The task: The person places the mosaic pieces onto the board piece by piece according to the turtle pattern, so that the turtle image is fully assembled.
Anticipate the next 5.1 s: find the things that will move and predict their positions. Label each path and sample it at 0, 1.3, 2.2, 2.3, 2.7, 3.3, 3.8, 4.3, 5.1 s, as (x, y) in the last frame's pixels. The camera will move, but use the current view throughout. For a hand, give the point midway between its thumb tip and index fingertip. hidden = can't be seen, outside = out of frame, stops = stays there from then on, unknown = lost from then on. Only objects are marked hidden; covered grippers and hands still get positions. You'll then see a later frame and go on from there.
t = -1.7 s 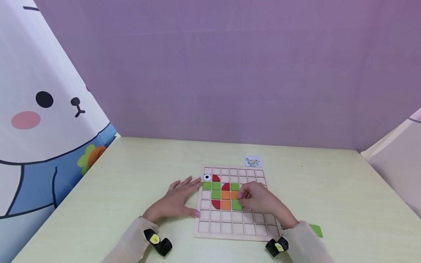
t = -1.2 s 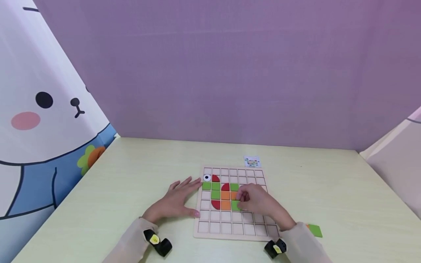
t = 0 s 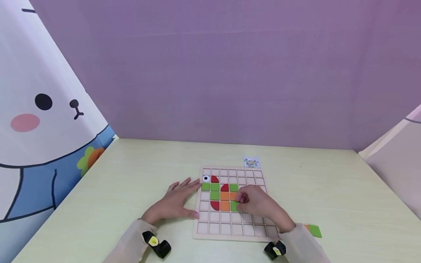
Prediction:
orange square tile: hidden (293, 230) (293, 230) (293, 230) (293, 229) (294, 232) (294, 226) (283, 211) (259, 198)
right hand: (235, 206) (269, 213) (293, 228) (293, 229) (288, 228) (290, 233) (288, 228) (280, 214) (256, 198)

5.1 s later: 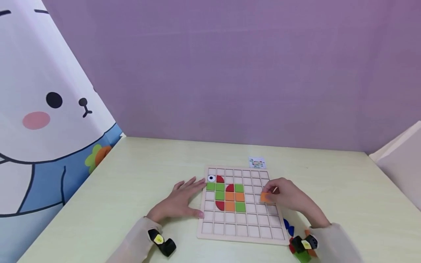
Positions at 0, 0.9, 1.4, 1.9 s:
orange square tile: (265, 198) (250, 188) (249, 188) hidden
right hand: (262, 197) (248, 187) (247, 188) unknown

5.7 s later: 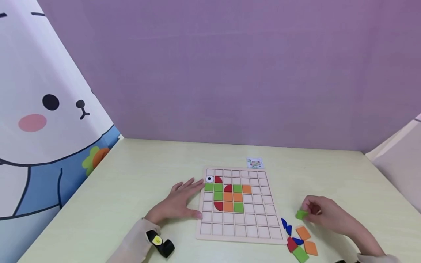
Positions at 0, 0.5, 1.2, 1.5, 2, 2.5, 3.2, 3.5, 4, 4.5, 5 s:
green square tile: (301, 215) (285, 205) (262, 198) (255, 197) (249, 197) stops
right hand: (303, 217) (286, 205) (262, 195) (254, 194) (248, 194) (247, 195) (248, 196) (253, 196) (267, 201) (283, 214) (299, 225)

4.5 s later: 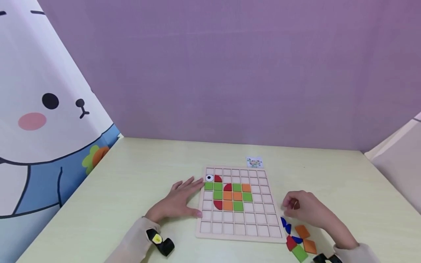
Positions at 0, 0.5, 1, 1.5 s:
right hand: (282, 213) (298, 223) (302, 231) unknown

